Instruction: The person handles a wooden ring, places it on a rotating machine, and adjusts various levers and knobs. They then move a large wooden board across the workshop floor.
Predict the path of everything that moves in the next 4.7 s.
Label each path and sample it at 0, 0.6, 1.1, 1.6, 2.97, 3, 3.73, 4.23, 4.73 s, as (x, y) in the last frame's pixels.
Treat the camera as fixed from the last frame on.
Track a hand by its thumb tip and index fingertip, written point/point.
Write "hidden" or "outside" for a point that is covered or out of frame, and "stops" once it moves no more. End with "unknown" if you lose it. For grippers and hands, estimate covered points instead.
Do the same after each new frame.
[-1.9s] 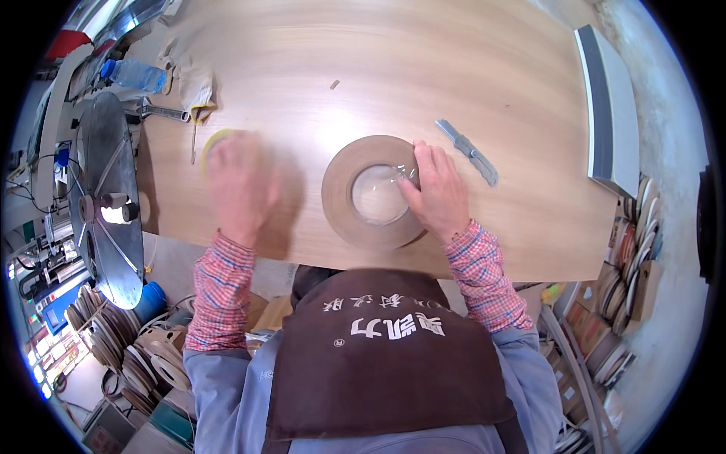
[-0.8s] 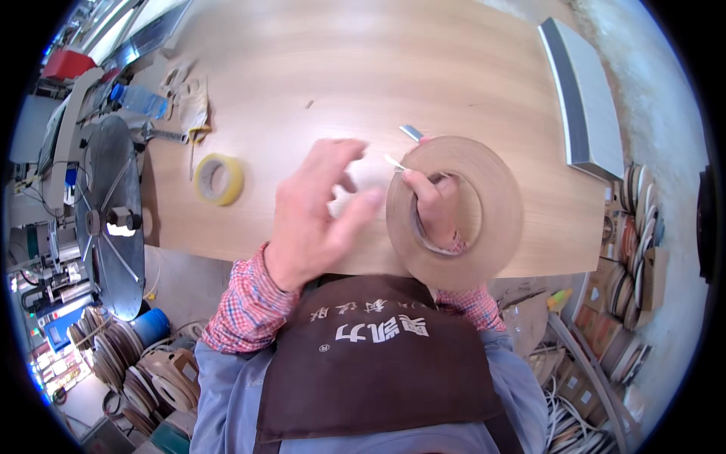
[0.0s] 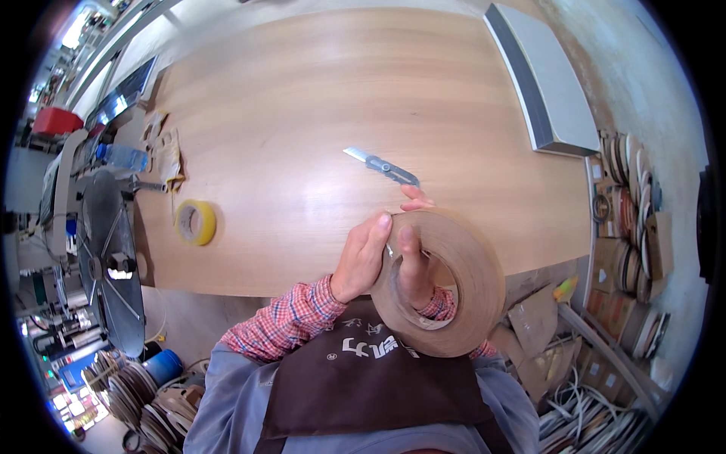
small brown edge banding roll: (437, 283) (393, 219) (496, 212) (548, 215) (548, 224) stops
left hand: (382, 218)/(401, 221) (317, 181)/(353, 187) (443, 178)/(450, 188) (269, 246)/(242, 234) (278, 253)/(253, 236) (296, 252)/(273, 233) (519, 99)/(505, 77) (524, 125)/(509, 103) (491, 119)/(473, 117)
right hand: (404, 230)/(410, 207) (427, 243)/(426, 226) (465, 259)/(483, 239) (506, 216)/(519, 195) (373, 308)/(373, 295) (382, 321)/(382, 310) (581, 296)/(579, 292) (579, 254)/(578, 257) (573, 112)/(572, 115)

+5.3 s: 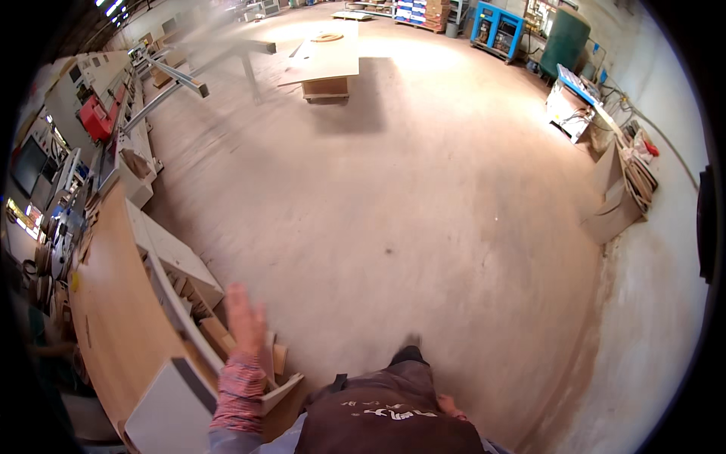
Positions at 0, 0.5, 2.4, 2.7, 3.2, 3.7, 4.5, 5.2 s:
large tan edge banding roll: (328, 37) (328, 37) (328, 37) (330, 37) (331, 39) (339, 31) (395, 49) (396, 85)
left hand: (261, 306)/(243, 287) (405, 197)/(399, 189) (364, 68)/(358, 70) (379, 64)/(375, 70) (384, 61)/(382, 67) (382, 61)/(379, 67) (412, 94)/(404, 103) (424, 122)/(429, 136)
right hand: (433, 397)/(432, 399) (457, 250)/(456, 252) (346, 54)/(344, 49) (333, 51)/(331, 45) (335, 55)/(333, 52) (350, 44)/(342, 48) (393, 35)/(392, 46) (392, 69)/(401, 84)

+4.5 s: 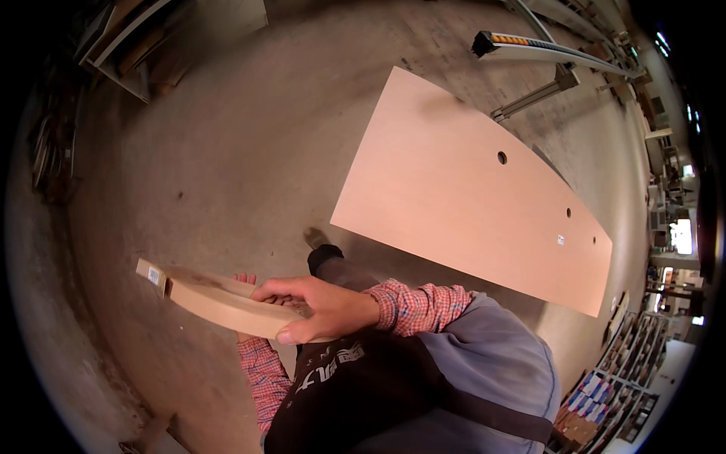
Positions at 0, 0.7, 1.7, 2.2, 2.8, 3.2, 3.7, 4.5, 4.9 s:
large tan edge banding roll: (233, 303) (127, 211) (49, 141) (38, 143) (54, 88) (73, 49) (107, 2) outside outside
left hand: (229, 293)/(240, 277) (139, 247)/(133, 243) (47, 193)/(54, 186) (45, 182)/(51, 174) (48, 118)/(53, 113) (69, 61)/(75, 57) (112, 5)/(115, 8) outside outside
right hand: (283, 341)/(254, 309) (110, 198)/(119, 215) (73, 113)/(66, 132) (50, 118)/(51, 134) (65, 76)/(61, 87) (68, 59)/(75, 58) (104, 12)/(110, 9) outside outside

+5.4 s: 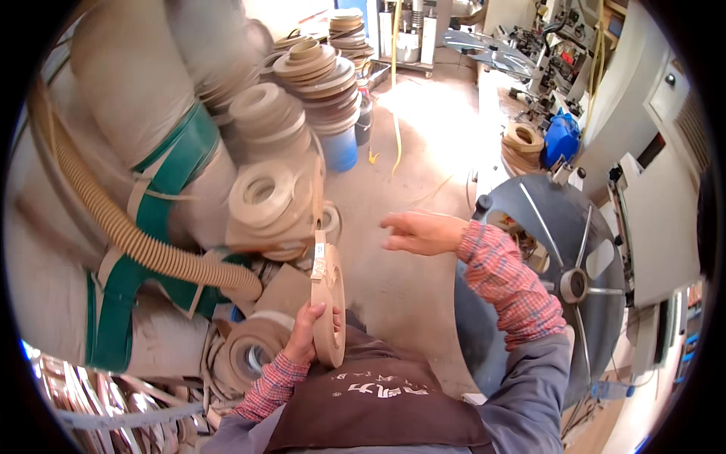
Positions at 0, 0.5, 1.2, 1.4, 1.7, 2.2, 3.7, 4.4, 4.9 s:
large tan edge banding roll: (328, 304) (352, 168) (385, 84) (392, 74) (399, 58) (411, 31) (492, 44) (493, 56) (492, 54)
small flat metal blade: hidden hidden (451, 39) (451, 39) (451, 39) (451, 39) (459, 38) (501, 38) hidden
left hand: (322, 304)/(332, 301) (355, 159)/(358, 166) (380, 78)/(383, 89) (385, 68)/(390, 78) (391, 52)/(398, 60) (403, 23)/(408, 31) (502, 36)/(501, 42) (503, 53)/(501, 59) (502, 52)/(500, 57)
right hand: (388, 245)/(387, 226) (399, 112)/(413, 97) (500, 73)/(509, 75) (500, 67)/(515, 64) (503, 68)/(517, 66) (493, 62)/(505, 56) (459, 48)/(459, 49) (501, 50)/(503, 49) (516, 61)/(518, 60)

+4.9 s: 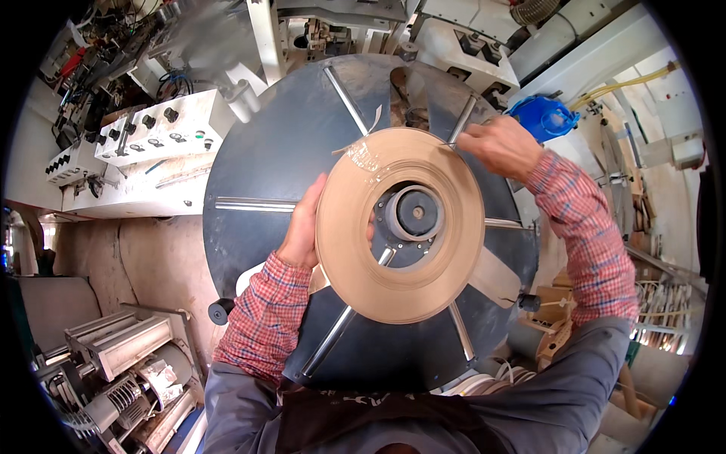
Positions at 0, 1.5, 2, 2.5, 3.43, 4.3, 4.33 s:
large tan edge banding roll: (399, 225) (402, 227) (400, 230) (403, 234) (411, 248) (450, 305) (448, 308)
small flat metal blade: hidden (496, 138) hidden hidden hidden (514, 241) (514, 241)
left hand: (318, 173)/(369, 189) (326, 174)/(372, 189) (333, 173)/(378, 187) (338, 175)/(381, 189) (340, 193)/(385, 212) (407, 324)/(410, 273) (400, 317)/(400, 266)
right hand: (472, 147)/(471, 140) (486, 160)/(488, 153) (382, 167)/(384, 164) (366, 126)/(367, 125) (443, 141)/(444, 122) (418, 379)/(446, 330) (418, 381)/(444, 332)

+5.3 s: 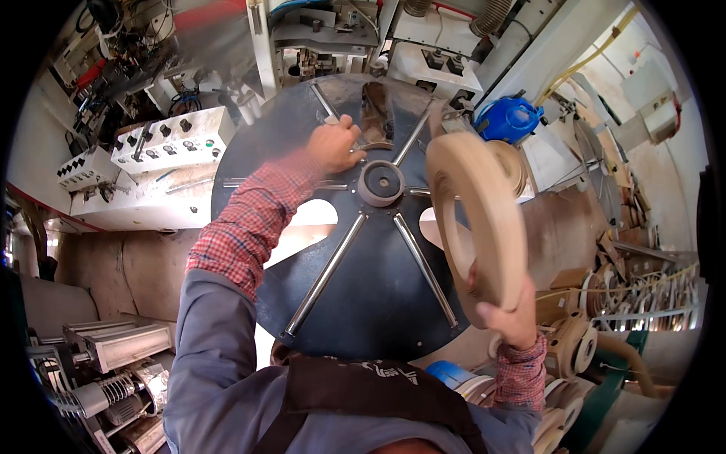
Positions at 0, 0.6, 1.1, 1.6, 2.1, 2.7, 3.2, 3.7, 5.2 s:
large tan edge banding roll: (476, 227) (496, 62) (350, 40) (390, 181) (383, 189) (381, 190) (367, 185) (373, 184) (390, 191)
left hand: (357, 147)/(351, 139) (301, 215)/(299, 210) (318, 344)/(314, 343) (298, 376)/(290, 374) (291, 360)/(289, 357) (292, 310)/(286, 307) (273, 306)/(270, 303) (292, 290)/(285, 287) (455, 289)/(464, 270)

